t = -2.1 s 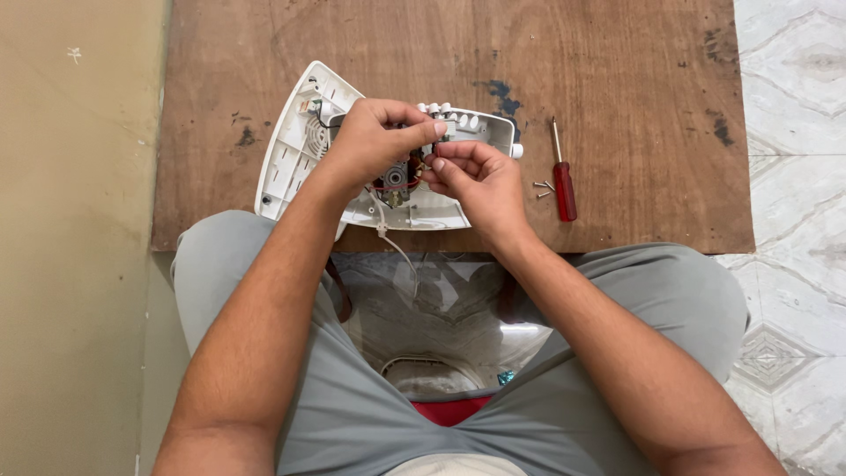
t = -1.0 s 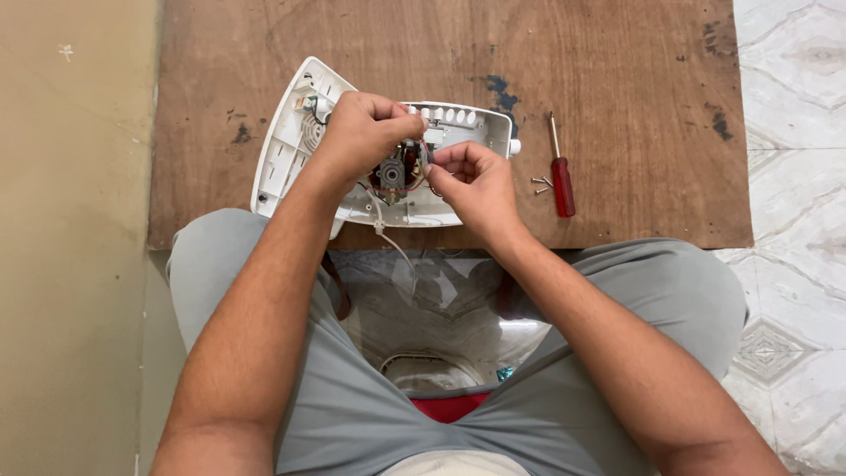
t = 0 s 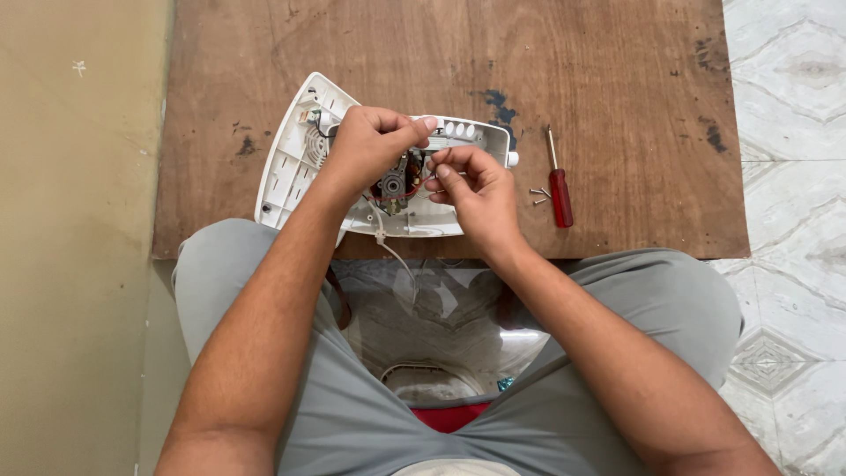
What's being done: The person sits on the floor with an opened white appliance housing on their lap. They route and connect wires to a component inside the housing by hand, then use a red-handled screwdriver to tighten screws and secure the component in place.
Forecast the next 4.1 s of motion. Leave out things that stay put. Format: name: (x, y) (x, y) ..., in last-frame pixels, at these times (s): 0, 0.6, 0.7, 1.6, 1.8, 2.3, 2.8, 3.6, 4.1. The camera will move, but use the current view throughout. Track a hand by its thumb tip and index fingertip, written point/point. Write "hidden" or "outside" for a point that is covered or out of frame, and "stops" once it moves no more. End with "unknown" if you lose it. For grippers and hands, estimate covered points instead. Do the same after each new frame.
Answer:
left hand: (431, 123)/(419, 146) (430, 127)/(419, 146) (430, 126)/(419, 147) (432, 129)/(416, 152) (428, 120)/(414, 150) (432, 133)/(422, 151) (440, 143)/(430, 157) (436, 139)/(431, 155) (441, 144)/(438, 155)
right hand: (442, 168)/(437, 161) (442, 171)/(436, 161) (435, 176)/(433, 172) (433, 176)/(434, 166) (433, 175)/(430, 162) (437, 177)/(438, 168) (443, 166)/(442, 160) (442, 168)/(442, 160) (444, 164)/(454, 153)

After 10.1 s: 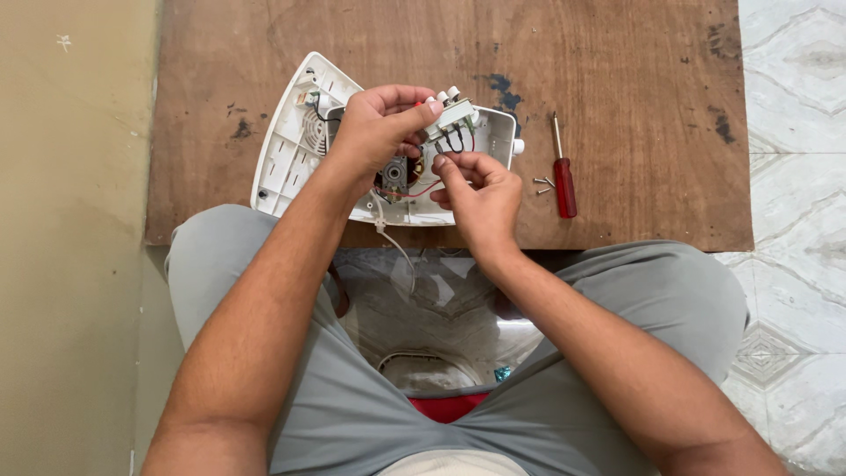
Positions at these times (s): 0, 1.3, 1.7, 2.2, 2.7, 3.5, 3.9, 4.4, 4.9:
push-button switch block: (449, 114) (455, 127) (458, 132) (459, 129) (455, 130) (459, 128) (459, 130) (457, 123) (458, 121)
left hand: (436, 106)/(435, 102) (441, 141)/(445, 106) (439, 152)/(445, 91) (444, 142)/(440, 126) (440, 110)/(429, 123) (446, 161)/(439, 123) (440, 166)/(434, 124) (447, 164)/(436, 127) (457, 169)/(440, 126)
right hand: (442, 160)/(441, 159) (470, 144)/(473, 115) (470, 148)/(479, 109) (473, 144)/(480, 111) (479, 129)/(483, 129) (480, 126)/(485, 120) (482, 132)/(488, 129) (471, 120)/(474, 123) (465, 122)/(471, 109)

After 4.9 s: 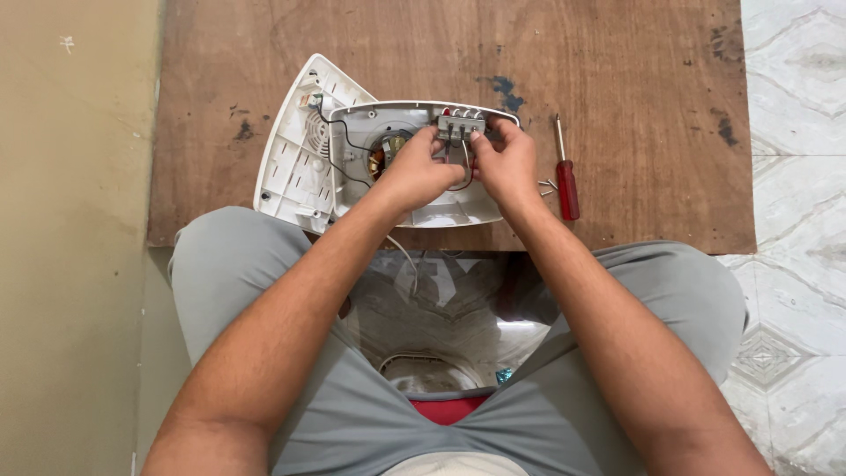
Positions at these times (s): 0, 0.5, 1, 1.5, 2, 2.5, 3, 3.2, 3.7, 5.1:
left hand: (460, 171)/(442, 128) (465, 172)/(452, 129) (458, 168)/(441, 121) (442, 163)/(424, 79) (430, 163)/(429, 84) (432, 161)/(425, 85) stops
right hand: (468, 124)/(473, 111) (467, 123)/(484, 111) (468, 137)/(476, 127) (470, 137)/(475, 127) (448, 214)/(456, 206) (422, 262)/(424, 220) (412, 253)/(417, 218) (413, 244)/(433, 219) (412, 248)/(432, 222) (424, 232)/(426, 225)

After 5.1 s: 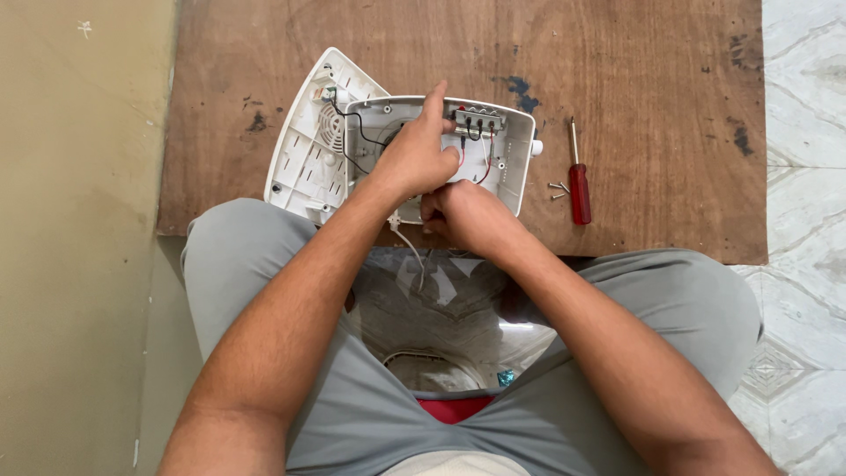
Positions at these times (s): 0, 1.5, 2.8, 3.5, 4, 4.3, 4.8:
small metal screw: hidden (479, 147) (469, 137) (478, 132) (486, 125) stops
left hand: (446, 154)/(435, 81) (453, 124)/(430, 55) (465, 135)/(471, 124) (472, 130)/(465, 110) (475, 120)/(464, 98) (475, 121)/(466, 98) (477, 130)/(477, 88)
right hand: (432, 230)/(434, 223) (482, 153)/(484, 147) (476, 146)/(476, 132) (481, 141)/(481, 129) (493, 134)/(493, 119) (496, 130)/(493, 116) (500, 126)/(493, 121)

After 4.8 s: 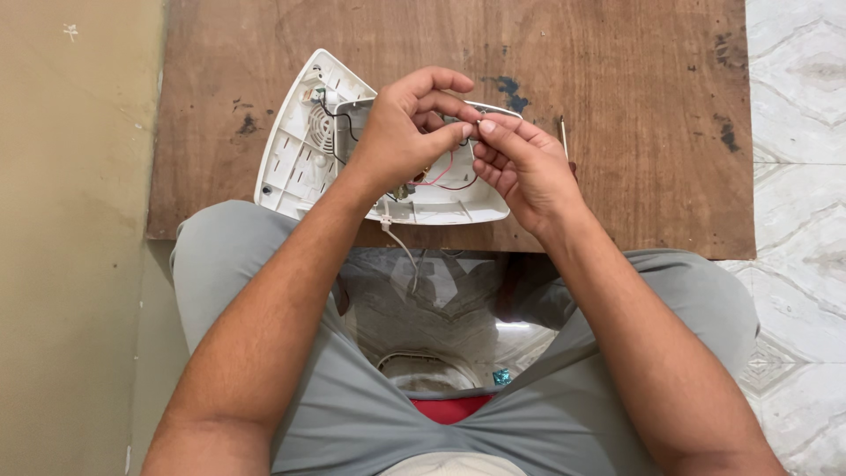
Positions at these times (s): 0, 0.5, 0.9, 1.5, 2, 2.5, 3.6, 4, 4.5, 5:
left hand: (467, 129)/(466, 88) (464, 113)/(448, 95) (465, 117)/(450, 106) (437, 118)/(436, 97) (444, 140)/(447, 100) (446, 130)/(445, 109) stops
right hand: (490, 126)/(483, 120) (480, 132)/(482, 117) (476, 132)/(478, 124) (504, 125)/(509, 117) (499, 146)/(506, 137) (498, 143)/(501, 136) (491, 132)/(493, 121) (490, 133)/(493, 123) stops

